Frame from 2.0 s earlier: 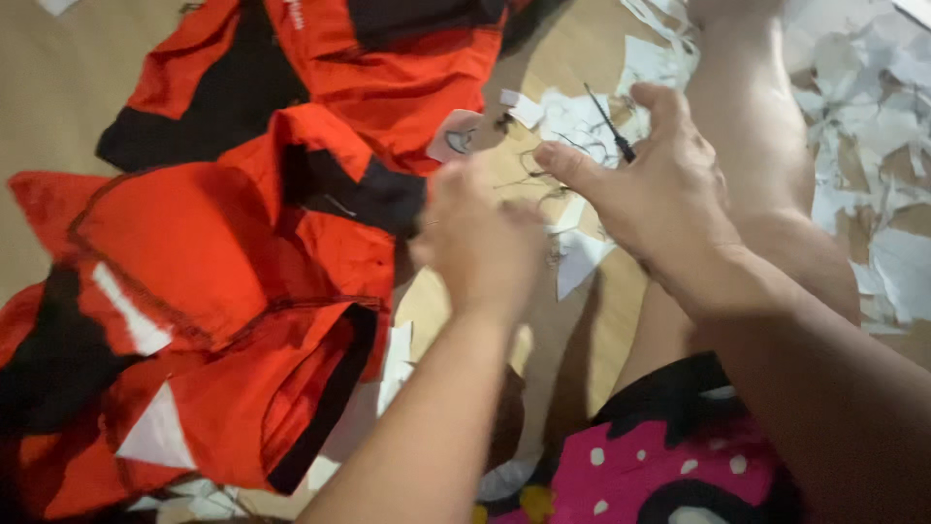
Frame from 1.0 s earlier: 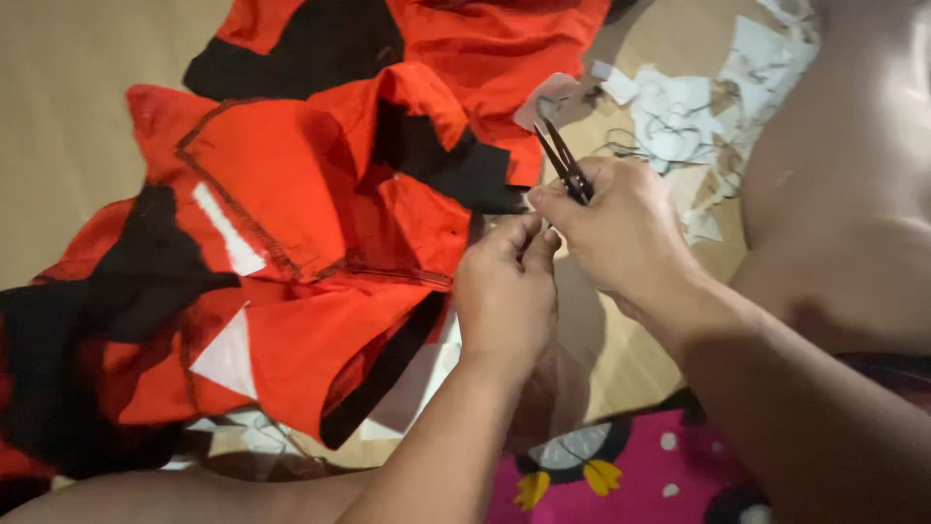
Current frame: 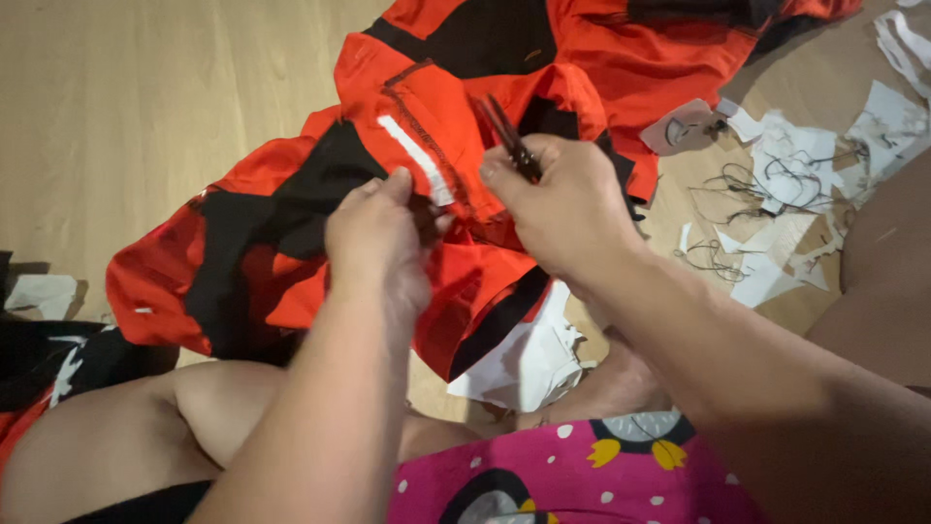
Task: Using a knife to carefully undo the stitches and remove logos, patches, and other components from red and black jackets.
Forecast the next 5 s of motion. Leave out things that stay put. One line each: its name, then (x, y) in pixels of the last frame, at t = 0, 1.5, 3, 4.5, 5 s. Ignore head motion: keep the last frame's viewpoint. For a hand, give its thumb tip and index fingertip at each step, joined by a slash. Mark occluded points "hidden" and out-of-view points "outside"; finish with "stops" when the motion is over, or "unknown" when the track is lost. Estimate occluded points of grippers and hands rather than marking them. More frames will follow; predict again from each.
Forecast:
black thread snips: (514, 144) (469, 167) (492, 177) (538, 136) (466, 177)
left hand: (409, 172)/(397, 177) (425, 157)/(398, 175) (442, 179)/(412, 201) (486, 146)/(487, 112) (352, 158)/(343, 150)
right hand: (489, 176)/(489, 175) (470, 184)/(463, 170) (454, 187)/(479, 191) (500, 143)/(509, 174) (457, 198)/(457, 171)

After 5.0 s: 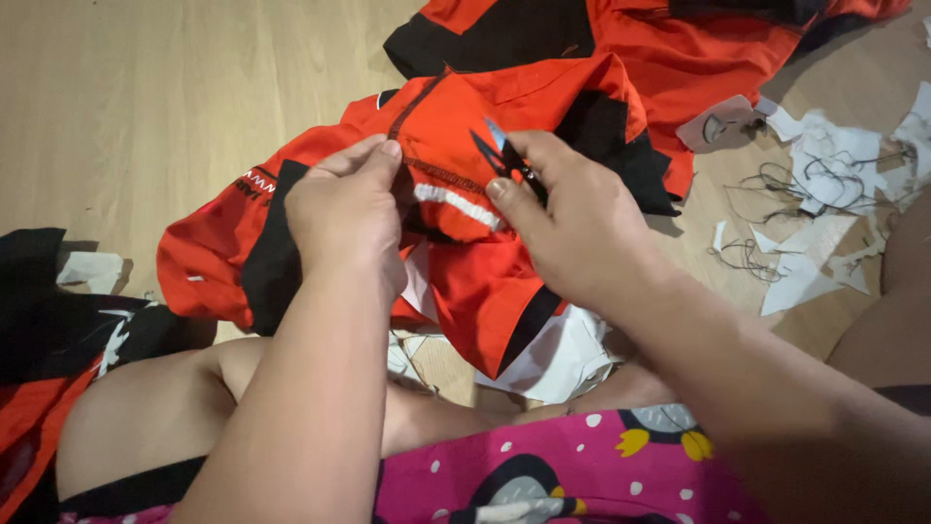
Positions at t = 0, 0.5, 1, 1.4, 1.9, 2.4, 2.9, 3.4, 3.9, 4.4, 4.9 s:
black thread snips: (509, 162) (441, 164) (427, 150) (495, 146) (814, 161) (716, 180) (528, 118) (594, 116) (619, 121) (643, 173) (639, 142)
red and black jacket: (422, 211) (416, 214) (417, 211) (414, 214) (414, 214) (423, 215) (409, 235) (409, 231) (399, 229) (414, 226) (419, 231)
left hand: (396, 142)/(386, 135) (372, 144)/(387, 151) (370, 145)/(389, 151) (431, 152)/(455, 182) (815, 152)/(757, 200) (471, 171)/(402, 134) (482, 184)/(470, 179) (470, 178)/(453, 178) (534, 219)/(479, 270) (511, 226)/(503, 213) (417, 157)/(468, 249)
right hand: (501, 181)/(499, 156) (447, 193)/(453, 146) (434, 180)/(447, 150) (497, 166)/(494, 150) (795, 169)/(805, 163) (682, 194)/(683, 207) (474, 137)/(500, 137) (537, 132)/(543, 153) (572, 133)/(572, 148) (586, 170)/(601, 191) (585, 158)/(592, 138)

